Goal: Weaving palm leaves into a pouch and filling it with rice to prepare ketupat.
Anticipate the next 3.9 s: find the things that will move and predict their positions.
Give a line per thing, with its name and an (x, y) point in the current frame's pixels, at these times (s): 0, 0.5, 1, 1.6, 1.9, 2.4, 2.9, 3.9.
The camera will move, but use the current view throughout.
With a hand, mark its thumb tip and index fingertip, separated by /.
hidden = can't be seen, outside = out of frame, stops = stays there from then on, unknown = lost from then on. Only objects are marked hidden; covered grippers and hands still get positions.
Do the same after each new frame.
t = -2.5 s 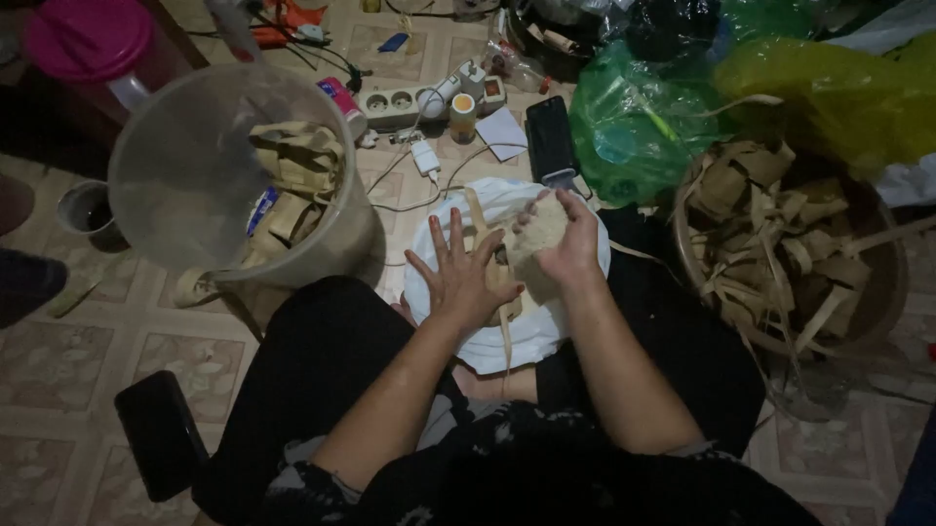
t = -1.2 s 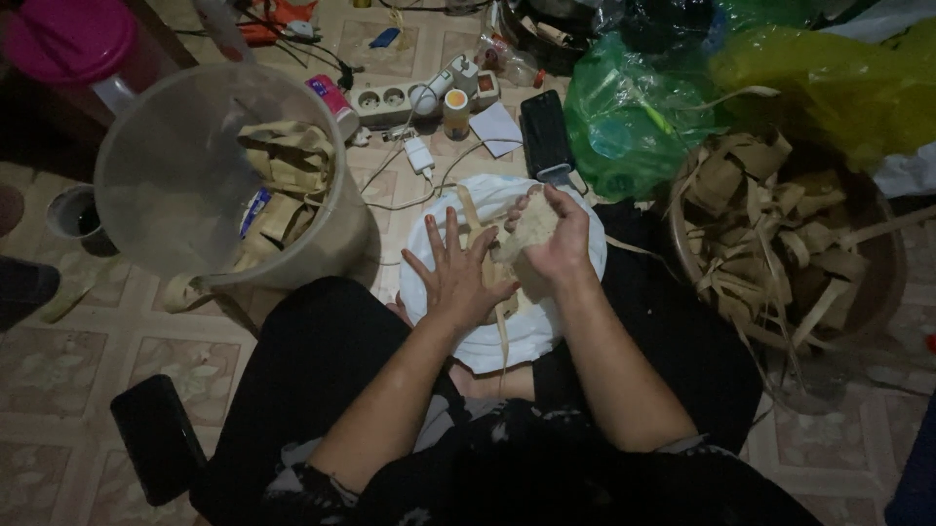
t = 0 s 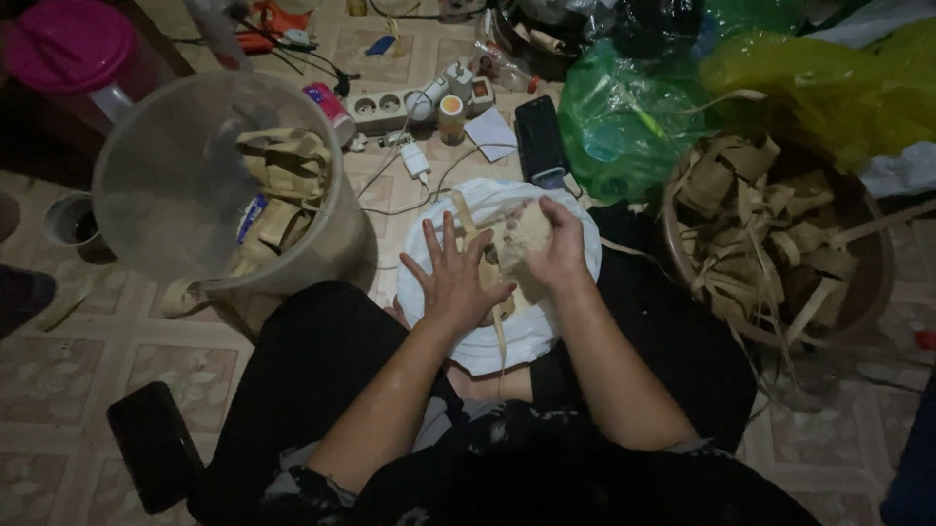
right hand: (537, 199)/(525, 203) (500, 239)/(504, 222) (497, 256)/(505, 248) (493, 239)/(500, 240) (535, 209)/(522, 211) (544, 193)/(527, 205) (516, 226)/(510, 233) (542, 210)/(531, 216)

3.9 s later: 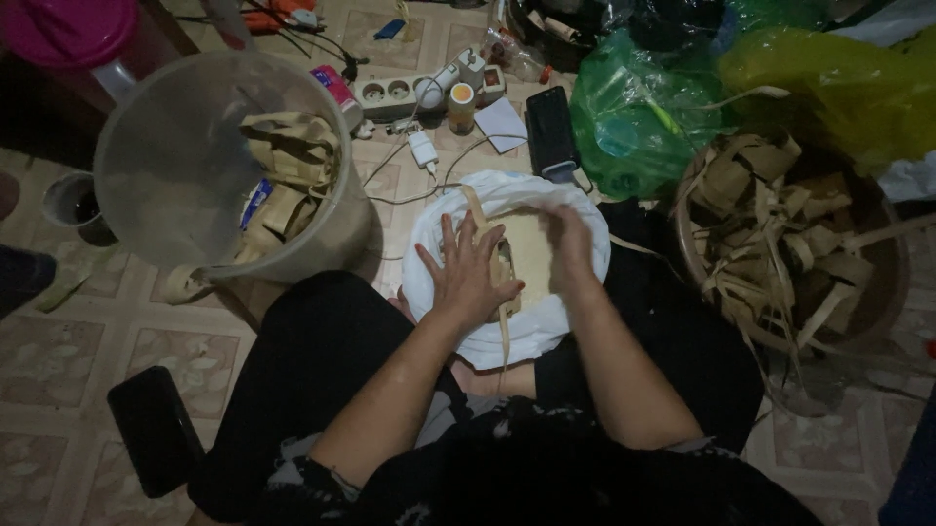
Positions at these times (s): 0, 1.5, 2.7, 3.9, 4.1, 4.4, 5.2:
right hand: (552, 204)/(540, 210) (535, 216)/(529, 216) (521, 224)/(525, 224) (538, 275)/(523, 232) (551, 201)/(554, 195) (542, 197)/(531, 194) (517, 202)/(533, 218)

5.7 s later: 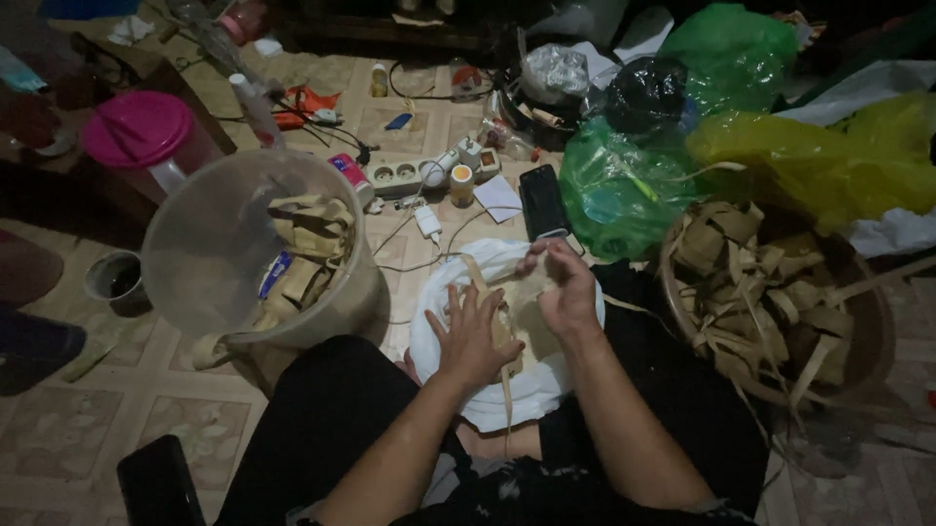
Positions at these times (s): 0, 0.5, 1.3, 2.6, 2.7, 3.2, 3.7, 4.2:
right hand: (550, 249)/(535, 243) (509, 292)/(512, 286) (539, 259)/(531, 252) (543, 261)/(527, 258) (538, 263)/(521, 261) (491, 296)/(504, 289) (543, 263)/(540, 258) (543, 269)/(534, 264)

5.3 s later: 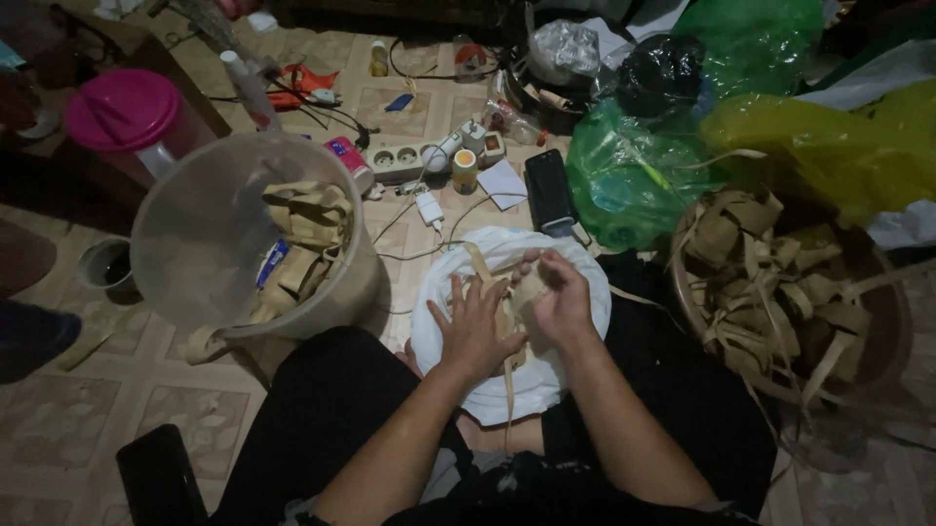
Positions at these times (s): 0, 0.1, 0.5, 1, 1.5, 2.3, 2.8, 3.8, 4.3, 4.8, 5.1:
right hand: (545, 258)/(531, 255) (539, 261)/(527, 258) (522, 288)/(519, 273) (554, 260)/(550, 256) (545, 267)/(545, 259) (556, 249)/(541, 244) (545, 264)/(542, 256) (537, 259)/(526, 251) (502, 288)/(498, 284) (552, 263)/(544, 262) (549, 254)/(532, 250)

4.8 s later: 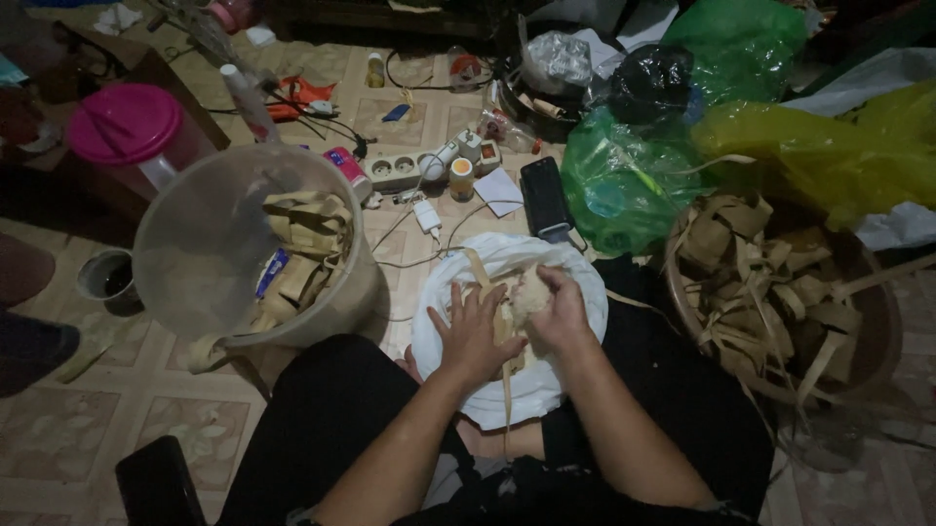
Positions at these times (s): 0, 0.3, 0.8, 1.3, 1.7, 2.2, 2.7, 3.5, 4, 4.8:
right hand: (549, 267)/(541, 266) (545, 258)/(528, 255) (505, 294)/(499, 290) (548, 255)/(534, 254) (556, 264)/(551, 260) (554, 275)/(548, 277) (542, 255)/(524, 255) (539, 274)/(530, 270) (544, 262)/(530, 253) (543, 253)/(526, 247)

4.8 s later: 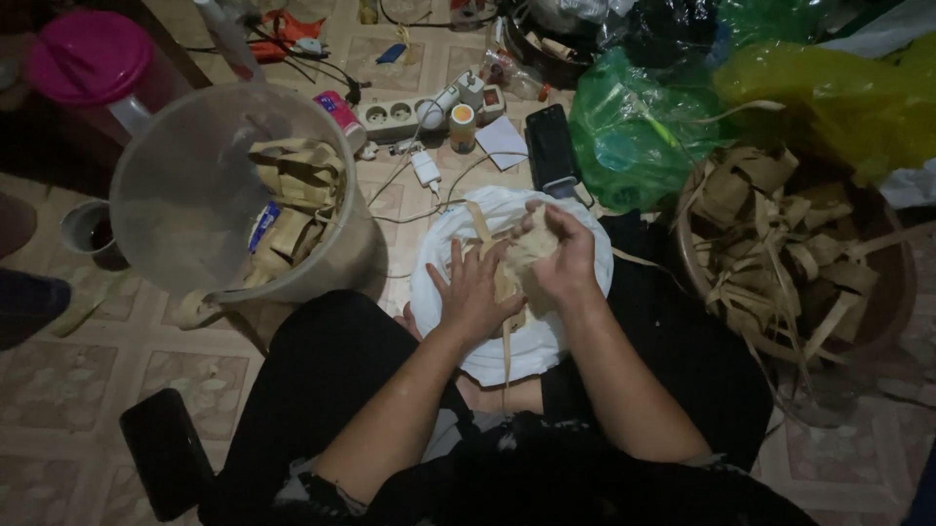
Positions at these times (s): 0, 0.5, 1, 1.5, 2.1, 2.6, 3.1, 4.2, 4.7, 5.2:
woven palm-leaf ketupat pouch: (500, 283) (501, 284) (501, 283) (501, 284) (501, 282) (497, 282) (496, 281) (507, 256) (512, 256) (522, 259)
left hand: (532, 295)/(505, 243) (527, 295)/(504, 241) (529, 295)/(505, 242) (528, 293)/(503, 241) (528, 292)/(503, 239) (522, 295)/(506, 241) (499, 288)/(496, 233) (535, 290)/(457, 216) (555, 299)/(469, 217) (551, 304)/(497, 217)
right hand: (547, 210)/(529, 204) (547, 225)/(541, 223) (540, 233)/(529, 229) (541, 219)/(534, 215) (548, 228)/(544, 220) (504, 259)/(506, 262) (492, 277)/(499, 280) (534, 247)/(523, 251) (526, 235)/(511, 242) (532, 234)/(509, 236)

